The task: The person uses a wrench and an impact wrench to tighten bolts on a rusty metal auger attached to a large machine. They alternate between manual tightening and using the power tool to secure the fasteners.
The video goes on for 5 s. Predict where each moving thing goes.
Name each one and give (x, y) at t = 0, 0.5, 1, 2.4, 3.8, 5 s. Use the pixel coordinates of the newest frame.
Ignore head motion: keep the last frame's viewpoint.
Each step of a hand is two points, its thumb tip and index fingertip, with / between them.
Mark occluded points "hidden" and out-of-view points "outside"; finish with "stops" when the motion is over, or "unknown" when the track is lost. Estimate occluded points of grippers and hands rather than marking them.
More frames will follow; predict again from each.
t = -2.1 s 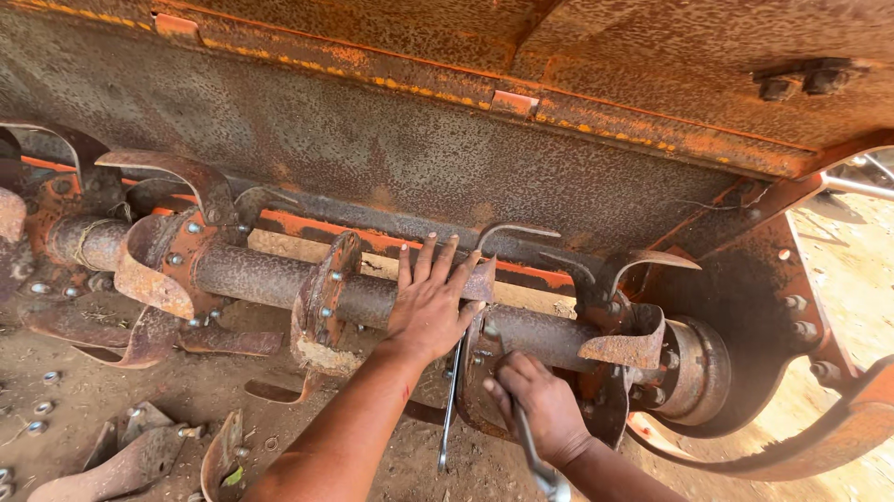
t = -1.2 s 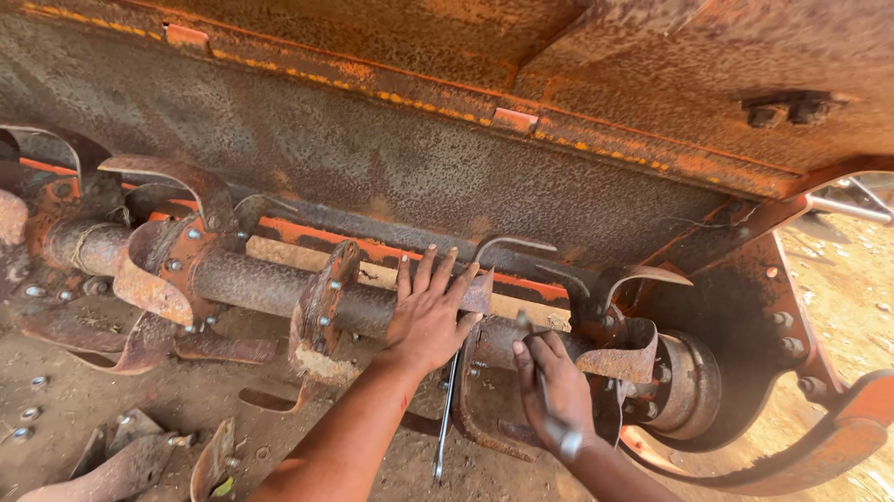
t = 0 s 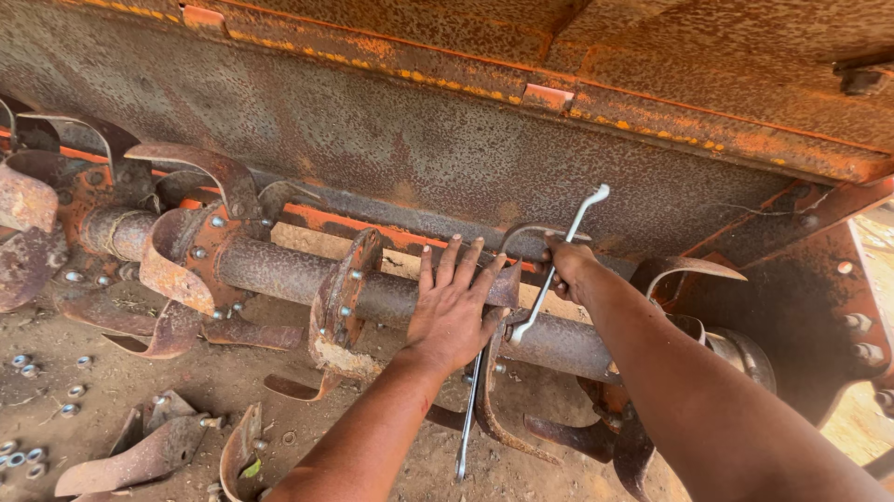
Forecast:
large offset ring wrench: (557, 259) (558, 261) (626, 413) (523, 418) (574, 265) (573, 324)
left hand: (504, 316)/(497, 254) (502, 315)/(498, 255) (503, 313)/(498, 255) (470, 315)/(499, 251) (488, 318)/(498, 250) (496, 326)/(492, 259)
right hand: (550, 233)/(550, 260) (548, 235)/(551, 266) (527, 349)/(533, 368) (511, 397)/(511, 378) (550, 254)/(548, 295) (569, 326)/(567, 311)

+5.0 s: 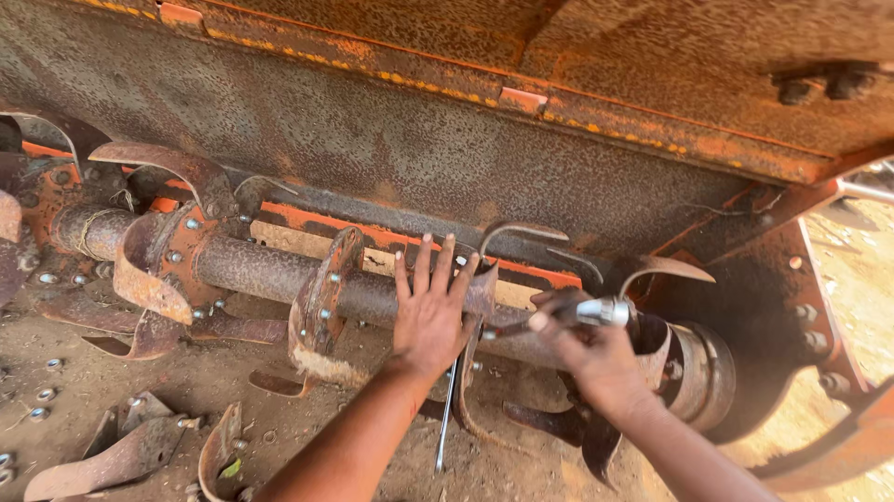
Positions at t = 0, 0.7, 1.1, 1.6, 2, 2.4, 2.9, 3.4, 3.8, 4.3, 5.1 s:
large offset ring wrench: (552, 318) outside (529, 452) (510, 401) (569, 398) (577, 364) (546, 386) (542, 389) (539, 401) (514, 417) (547, 412)
slim silver wrench: (447, 407) (447, 407) (447, 407) (447, 407) (447, 407) (462, 385) (456, 398) (462, 384) (461, 382) (460, 387) (454, 385)
left hand: (479, 321)/(474, 255) (504, 299)/(485, 246) (505, 276)/(485, 223) (500, 286)/(483, 230) (497, 291)/(485, 232) (482, 332)/(463, 313) (483, 338)/(467, 316) (451, 355)/(475, 380) (468, 355)/(490, 380) (486, 354)/(455, 365) (494, 372)/(448, 331)
right hand: (548, 320)/(546, 305) (553, 487)/(522, 415) (518, 404)/(525, 356) (500, 339)/(502, 324) (532, 343)/(518, 341) (514, 323)/(514, 335) (504, 330)/(510, 346) (498, 335)/(501, 353) (502, 346)/(509, 354) (489, 342)/(500, 320) (517, 349)/(514, 354)

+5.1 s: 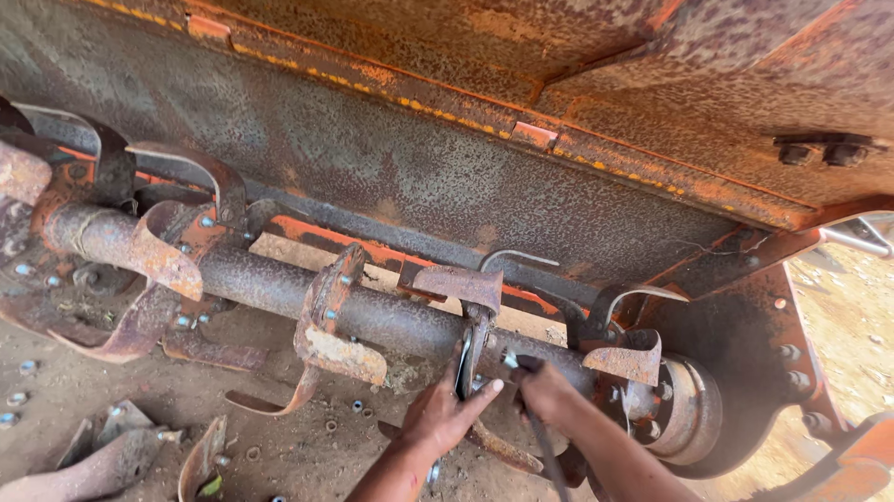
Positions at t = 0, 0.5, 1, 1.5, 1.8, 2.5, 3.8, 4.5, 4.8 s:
large offset ring wrench: (539, 432) (554, 374) (538, 425) (513, 453) (527, 469) (542, 497) (535, 311) (562, 297) (571, 304)
slim silver wrench: (453, 397) (443, 398) (443, 400) (445, 400) (443, 402) (442, 388) (488, 315) (450, 380) (434, 389)
left hand: (492, 386)/(446, 346) (475, 370)/(455, 341) (480, 367)/(466, 357) (481, 373)/(466, 376) (490, 378)/(465, 352) (470, 351)/(463, 357) (512, 309)/(507, 293) (451, 356)/(448, 343) (436, 394)/(434, 376)
right hand: (512, 368)/(508, 374) (500, 348)/(505, 361) (492, 353)/(488, 356) (490, 371)/(494, 356) (517, 386)/(522, 377) (515, 403)/(516, 368) (523, 324)/(533, 322) (539, 311)/(539, 329) (543, 318)/(548, 333)

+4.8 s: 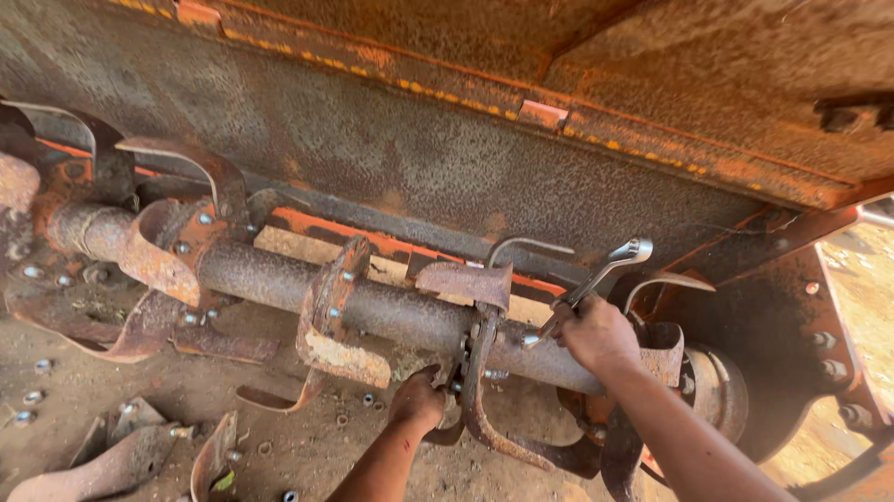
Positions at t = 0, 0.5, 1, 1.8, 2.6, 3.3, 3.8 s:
large offset ring wrench: (587, 289) (577, 293) (572, 289) (573, 277) (558, 334) (591, 306) (569, 264)
slim silver wrench: (444, 374) (436, 365) (458, 350) (458, 372) (457, 357) (470, 364) (473, 352)
left hand: (446, 380)/(444, 361) (438, 371)/(439, 359) (465, 354)/(464, 338) (469, 355)/(467, 334) (470, 346)/(465, 341) (489, 360)/(476, 355) (494, 358)/(475, 364)
right hand: (557, 305)/(561, 320) (551, 312)/(559, 330) (547, 310)/(565, 328) (558, 277)/(542, 295) (532, 353)/(544, 372) (557, 314)/(567, 321) (558, 248)/(552, 284)

